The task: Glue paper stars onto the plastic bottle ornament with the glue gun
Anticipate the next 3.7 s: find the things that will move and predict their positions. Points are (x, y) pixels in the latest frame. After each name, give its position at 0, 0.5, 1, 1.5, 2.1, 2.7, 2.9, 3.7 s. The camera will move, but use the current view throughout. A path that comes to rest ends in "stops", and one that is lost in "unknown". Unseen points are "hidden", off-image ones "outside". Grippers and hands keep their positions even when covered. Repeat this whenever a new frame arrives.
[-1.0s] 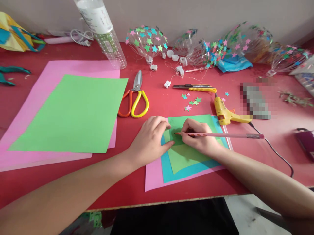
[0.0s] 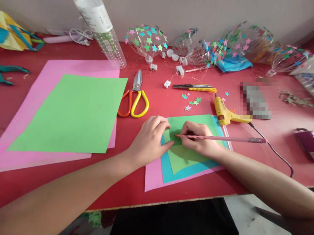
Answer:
long pink pencil: (220, 138) (219, 141) (224, 140) (218, 133) (219, 134) (220, 137) (221, 137) (224, 136)

